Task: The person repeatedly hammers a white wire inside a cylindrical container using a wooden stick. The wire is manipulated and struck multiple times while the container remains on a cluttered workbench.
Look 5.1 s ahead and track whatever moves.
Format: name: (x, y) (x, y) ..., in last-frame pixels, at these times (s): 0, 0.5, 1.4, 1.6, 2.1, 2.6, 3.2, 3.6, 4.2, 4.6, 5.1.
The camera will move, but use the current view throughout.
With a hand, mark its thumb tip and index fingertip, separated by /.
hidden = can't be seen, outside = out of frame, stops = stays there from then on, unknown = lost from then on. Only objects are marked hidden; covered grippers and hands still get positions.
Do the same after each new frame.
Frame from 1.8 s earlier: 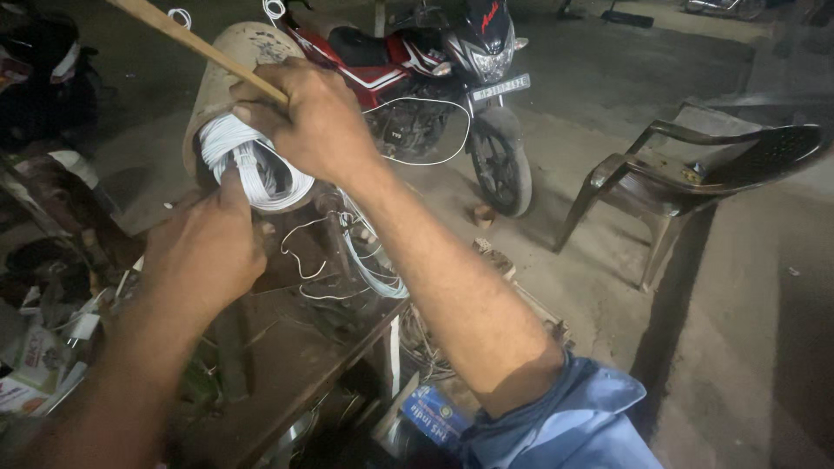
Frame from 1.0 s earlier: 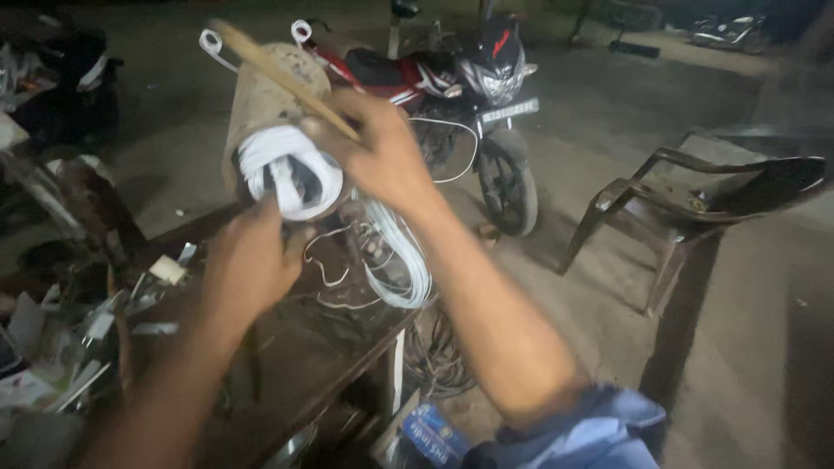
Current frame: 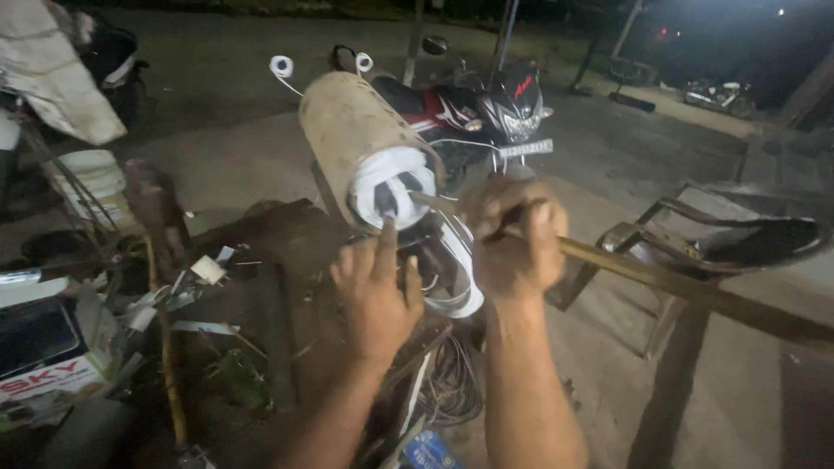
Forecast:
long wooden stick: (593, 257) (570, 278) (578, 340) (577, 315) (553, 302) (580, 325) (584, 338) (486, 317) (472, 344) (494, 322) (501, 290)
left hand: (414, 261)/(390, 215) (413, 269)/(406, 258) (411, 269)/(406, 257) (410, 270)/(406, 261) (410, 269)/(402, 261) (406, 273)/(402, 264) (404, 271)/(402, 264) (376, 277)/(371, 267) (410, 265)/(383, 240) (462, 283)/(448, 255) (466, 251)/(448, 237)
right hand: (545, 215)/(503, 212) (540, 238)/(491, 243) (542, 258)/(491, 275) (545, 260)/(499, 271) (507, 218)/(470, 239) (543, 264)/(500, 264) (541, 300)/(496, 292) (486, 398)/(448, 352) (442, 386)/(432, 346) (506, 366)/(463, 337) (500, 265)/(459, 283)

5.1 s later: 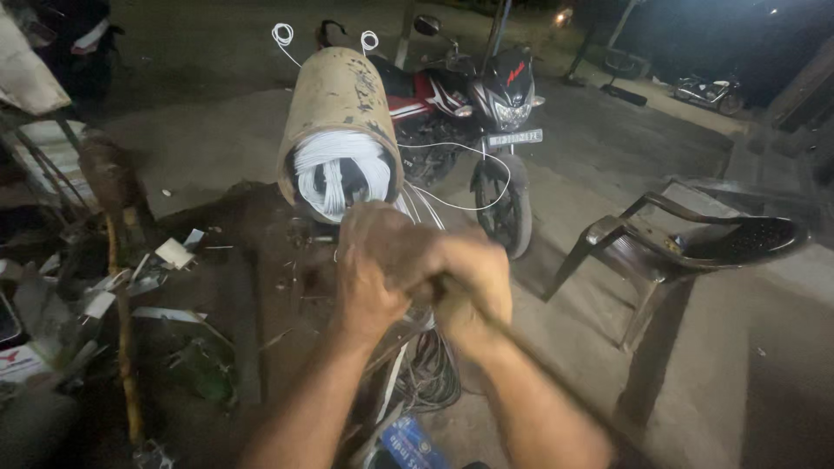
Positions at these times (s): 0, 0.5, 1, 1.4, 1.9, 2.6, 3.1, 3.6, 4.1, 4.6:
long wooden stick: (463, 297) (564, 406) (558, 384) (586, 335) (608, 151) (548, 19) (624, 54) (649, 185) (549, 222) (423, 284)
left hand: (430, 251)/(411, 235) (364, 207)/(263, 140) (339, 214)/(284, 163) (353, 218)/(282, 164) (346, 209)/(282, 162) (349, 245)/(291, 184) (346, 232)/(319, 224) (339, 223)/(321, 222) (342, 223)/(320, 218) (344, 232)/(327, 231)
right hand: (453, 276)/(416, 289) (571, 381)/(479, 350) (568, 356)/(479, 327) (581, 299)/(468, 294) (602, 101)/(475, 173) outside/(414, 45) outside/(487, 101) (652, 127)/(496, 168) (539, 170)/(449, 181) (385, 188)/(361, 202)

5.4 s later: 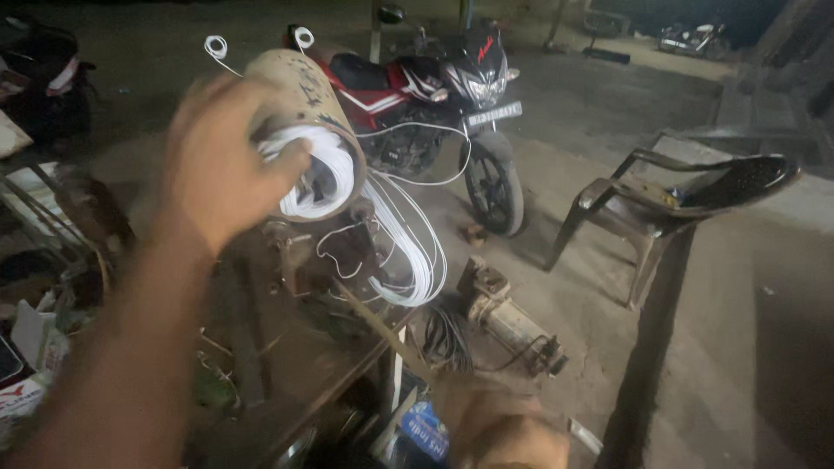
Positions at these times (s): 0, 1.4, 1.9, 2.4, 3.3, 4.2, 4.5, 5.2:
long wooden stick: (424, 367) (439, 333) (499, 261) (546, 263) (502, 276) (491, 262) (513, 281) (430, 215)
beige metal cylinder wound with white wire: (300, 124) (315, 135) (299, 122) (293, 115) stops
left hand: (295, 153)/(278, 119) (315, 157)/(369, 140) (324, 157)/(367, 140) (294, 174)/(260, 113) (278, 182)/(259, 108) (321, 236)/(286, 178) (322, 239)/(296, 181) (303, 254)/(294, 192)
right hand: (491, 466)/(484, 451) (512, 425)/(489, 410) (723, 358)/(617, 280) (735, 332)/(613, 268) (488, 231)/(417, 240) (532, 232)/(479, 210) (561, 256)/(494, 239) (374, 146)/(333, 146)

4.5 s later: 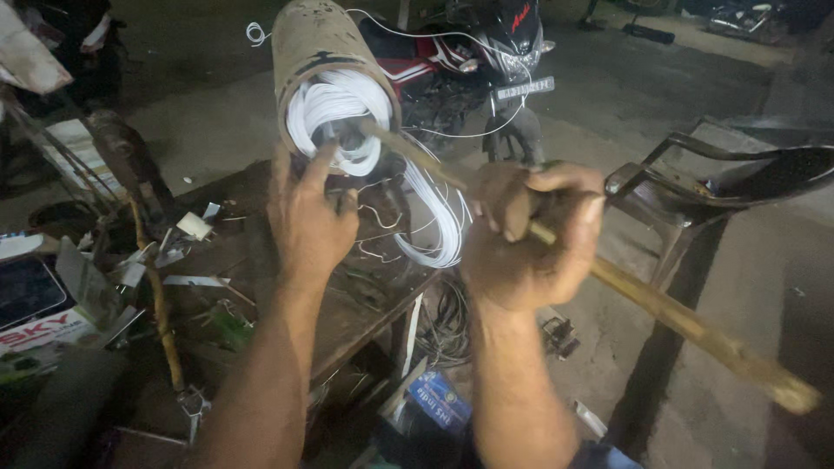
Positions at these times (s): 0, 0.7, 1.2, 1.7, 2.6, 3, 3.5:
long wooden stick: (542, 233) (466, 169) (494, 115) (474, 252) (520, 226) (511, 283) (512, 287)
left hand: (353, 198)/(333, 140) (335, 211)/(331, 148) (339, 217)/(334, 150) (358, 209)/(333, 157) (402, 167)/(399, 164) (418, 167)/(399, 189) (422, 176)/(384, 203)
right hand: (592, 211)/(528, 193) (421, 94)/(378, 98) (434, 7)/(377, 77) (428, 138)/(378, 178) (457, 140)/(410, 169) (466, 242)/(416, 195) (531, 331)/(445, 260)

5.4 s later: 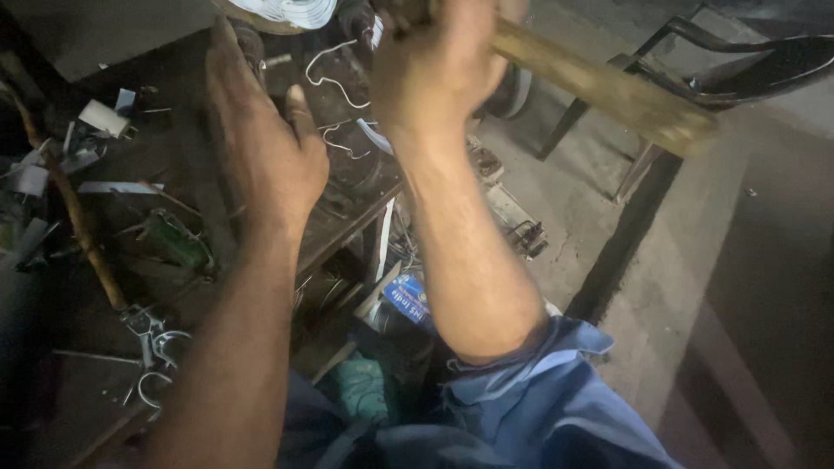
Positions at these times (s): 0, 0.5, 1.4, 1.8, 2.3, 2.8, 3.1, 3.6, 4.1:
long wooden stick: (528, 52) (527, 89) (525, 198) (518, 103) (449, 10) (545, 73) (497, 201) (431, 80) hidden

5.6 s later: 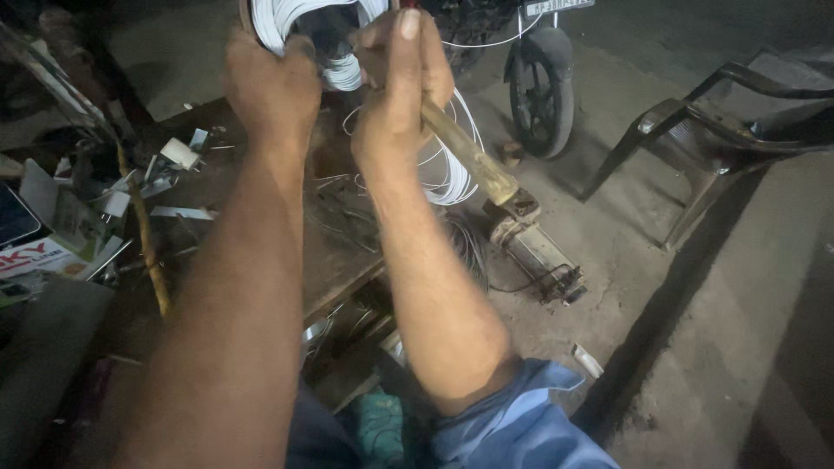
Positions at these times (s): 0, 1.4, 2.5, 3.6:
long wooden stick: (440, 125) (499, 177) (504, 266) (530, 198)
beige metal cylinder wound with white wire: (313, 20) (303, 7) (309, 26) outside
left hand: (302, 38)/(277, 26) (292, 38)/(249, 32) (283, 34)/(271, 32) (297, 55)/(261, 66)
right hand: (420, 24)/(375, 47) (502, 98)/(447, 125) (492, 163)/(439, 211) (543, 103)/(482, 137)

